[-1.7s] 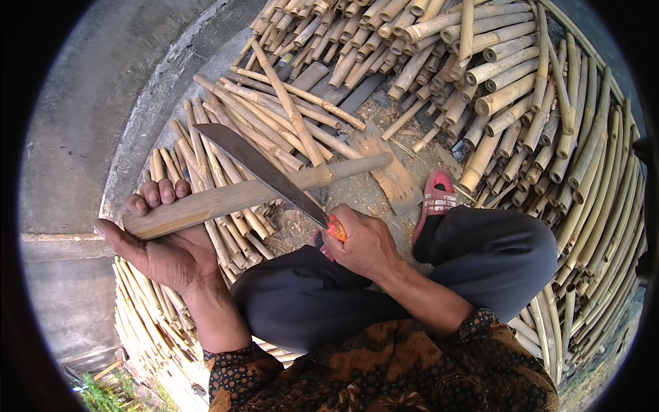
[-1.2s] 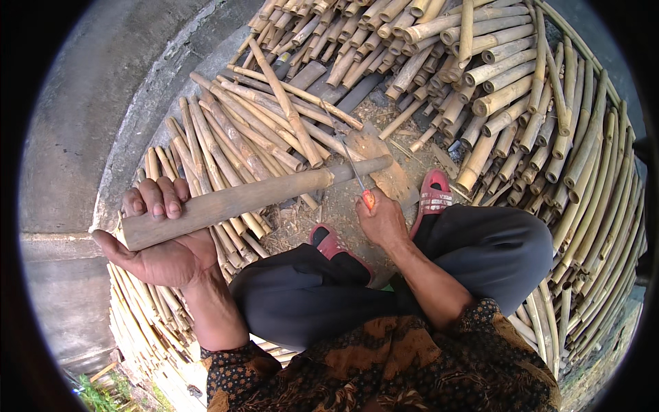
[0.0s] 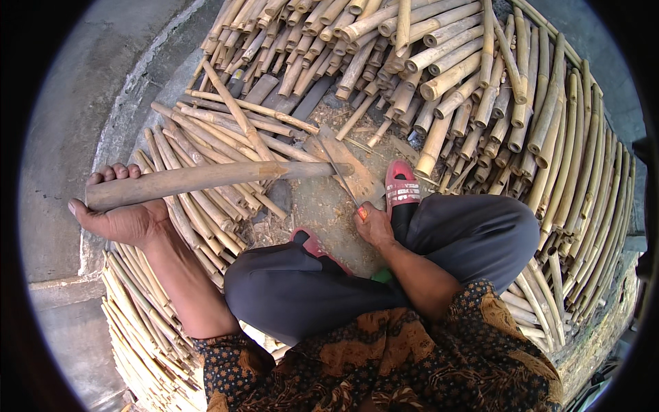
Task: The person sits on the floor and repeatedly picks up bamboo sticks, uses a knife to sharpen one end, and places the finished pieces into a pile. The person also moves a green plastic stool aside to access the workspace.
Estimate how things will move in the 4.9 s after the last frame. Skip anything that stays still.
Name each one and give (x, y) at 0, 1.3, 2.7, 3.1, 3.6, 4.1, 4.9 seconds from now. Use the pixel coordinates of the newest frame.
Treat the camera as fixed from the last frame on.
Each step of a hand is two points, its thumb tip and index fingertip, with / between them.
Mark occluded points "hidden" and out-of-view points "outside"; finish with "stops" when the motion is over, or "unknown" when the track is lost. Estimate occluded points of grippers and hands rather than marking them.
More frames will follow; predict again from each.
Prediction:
machete with orange handle: (341, 178) (347, 170) (357, 183) (357, 181) (352, 175) (361, 178) (367, 169)
grey-tan bamboo stick: (221, 175) (218, 205) (218, 213) (217, 207) (217, 214) (178, 216) (178, 229)
left hand: (71, 207)/(101, 173) (83, 239)/(102, 229) (75, 254)/(99, 250) (78, 233)/(104, 246) (75, 237)/(106, 261) (69, 209)/(111, 248) (182, 221)/(189, 219)
right hand: (362, 213)/(367, 213) (359, 207)/(366, 205) (366, 214)/(372, 215) (365, 212)/(373, 211) (366, 209)/(373, 211) (372, 210)/(378, 213) (379, 202)/(385, 206)

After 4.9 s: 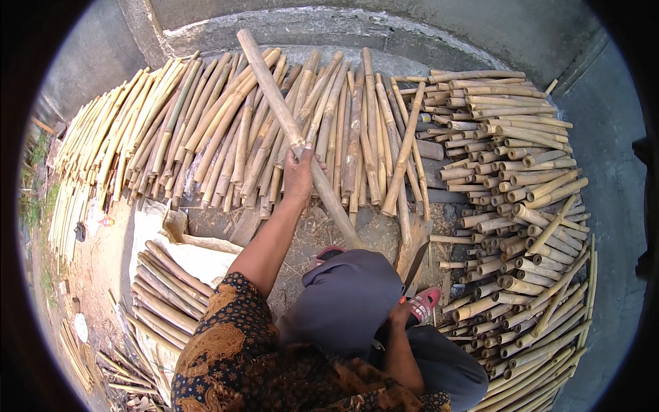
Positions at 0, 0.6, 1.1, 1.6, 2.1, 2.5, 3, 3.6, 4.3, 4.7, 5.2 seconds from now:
grey-tan bamboo stick: (297, 142) (195, 350) (190, 344) (185, 348) hidden hidden hidden hidden hidden hidden hidden
mottled grey bamboo stick: (320, 89) (320, 89) (320, 89) (320, 89) (320, 89) (310, 108) (335, 108) (344, 123) stops
left hand: (310, 144)/(309, 148) (170, 327)/(165, 331) (184, 335)/(179, 339) (183, 336)/(178, 339) (182, 231)/(176, 225) (307, 192)/(294, 175) (322, 174)/(318, 165) (330, 190)/(315, 184) (326, 191)/(322, 185) (294, 188)/(287, 196) (313, 199)/(298, 196)

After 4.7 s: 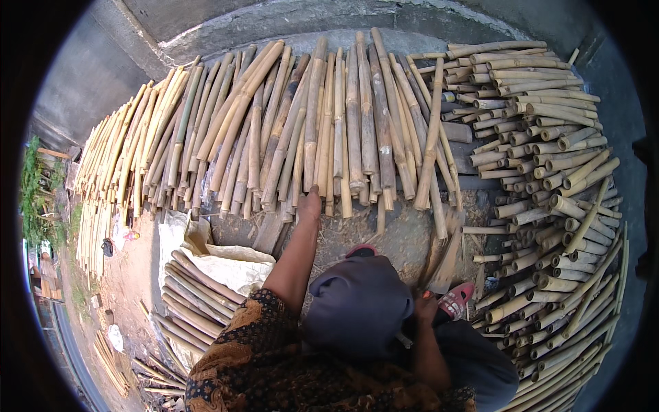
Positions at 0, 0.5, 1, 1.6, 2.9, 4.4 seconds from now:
light brown bamboo stick: (312, 115) (325, 109) (323, 111) (324, 105) (324, 105) (320, 109)
left hand: (315, 187)/(310, 194) (337, 195)/(320, 193) (326, 183)/(317, 187) (338, 162)/(341, 168) (325, 175)/(326, 178) (316, 177)/(312, 185)

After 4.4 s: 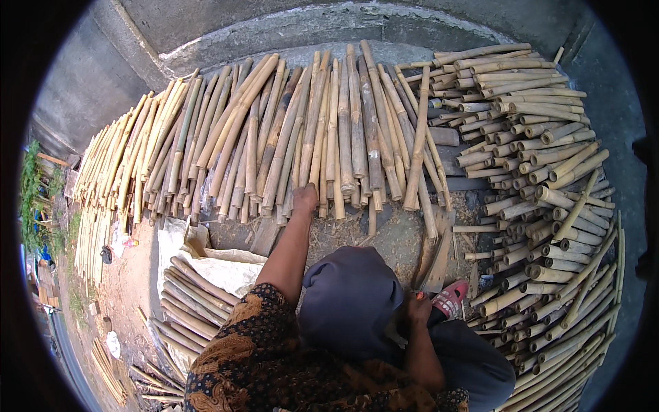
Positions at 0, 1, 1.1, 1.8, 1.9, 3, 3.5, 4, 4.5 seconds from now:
machete with orange handle: (430, 265) (430, 263) (431, 264) (438, 257) (444, 246) (444, 219) (442, 225) (432, 235) (428, 225)
olive-yellow bamboo stick: hidden (311, 114) (313, 114) (282, 109) (234, 110) (456, 217) (444, 217) (426, 214) (424, 211)
left hand: (310, 183)/(307, 192) (307, 171)/(308, 180) (307, 169)/(310, 178) (256, 145)/(249, 148) (156, 108)/(162, 100) (413, 53)/(439, 96) (396, 45)/(392, 117) (346, 34)/(361, 98) (350, 25)/(372, 89)
right hand: (410, 291)/(416, 297) (410, 293)/(415, 298) (411, 293)/(416, 298) (420, 285)/(421, 289) (426, 275)/(425, 281) (421, 260)/(424, 263) (423, 260)/(422, 264) (416, 261)/(420, 262) (414, 265)/(417, 267)

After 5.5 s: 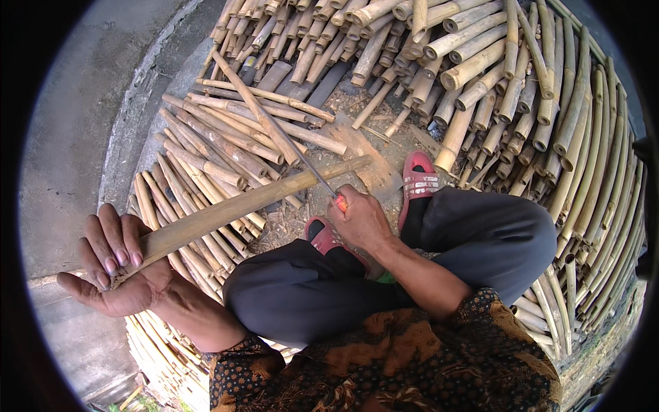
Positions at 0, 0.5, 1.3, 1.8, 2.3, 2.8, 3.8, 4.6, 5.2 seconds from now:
machete with orange handle: (307, 163) (304, 151) (331, 153) (358, 148) (366, 147) (350, 156) (371, 135) (328, 119) (263, 172)
olive-yellow bamboo stick: (242, 205) (242, 208) (232, 201) (216, 159) (189, 283) (326, 376) hidden hidden hidden
thick brown bamboo stick: hidden hidden hidden hidden (170, 275) (170, 275) (161, 261) (180, 219) (223, 217)
left hand: (62, 275)/(107, 287) (59, 242)/(108, 288) (64, 219)/(104, 249) (275, 155)/(268, 131) (181, 275)/(190, 276) (304, 376)/(308, 382) (181, 284)/(178, 292) (69, 286)/(73, 250) (92, 280)/(101, 254)
right hand: (333, 204)/(342, 199) (327, 204)/(338, 200) (346, 195)/(355, 193) (373, 188)/(382, 194) (379, 183)/(389, 192) (365, 185)/(370, 195) (380, 172)/(385, 182) (349, 177)/(358, 176) (318, 222)/(331, 213)

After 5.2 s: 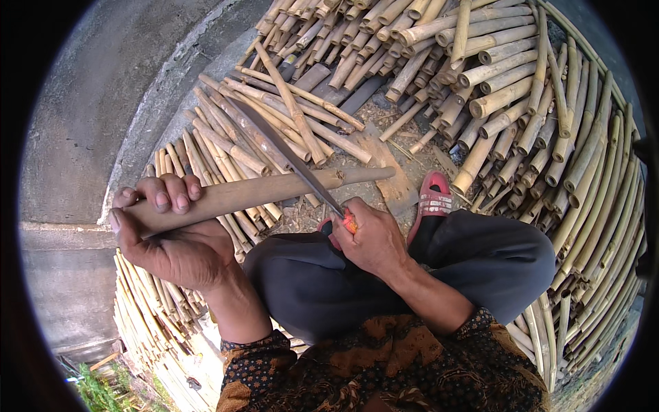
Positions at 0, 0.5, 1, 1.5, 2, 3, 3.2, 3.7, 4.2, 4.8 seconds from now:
machete with orange handle: (295, 163) (334, 157) (369, 172) (372, 176) (307, 163) (317, 164) (341, 165) (313, 172) (321, 164) (317, 169)
thick brown bamboo stick: (257, 192) (256, 194) (267, 192) (260, 182) (262, 195) (273, 213) (268, 203) (270, 215) (270, 212) (267, 210)
left hand: (111, 221)/(131, 196) (114, 228)/(132, 204) (115, 228)/(133, 201) (106, 208)/(127, 189) (102, 223)/(133, 211) (98, 254)/(139, 252) (103, 230)/(135, 234) (99, 247)/(133, 256) (97, 251)/(138, 260) (101, 230)/(135, 236)
right hand: (339, 218)/(351, 213) (352, 211)/(364, 207) (376, 206)/(383, 206) (382, 214)/(386, 214) (343, 221)/(352, 217) (345, 223)/(356, 218) (352, 220)/(362, 215) (342, 226)/(353, 222) (342, 227)/(353, 219) (351, 222)/(361, 219)

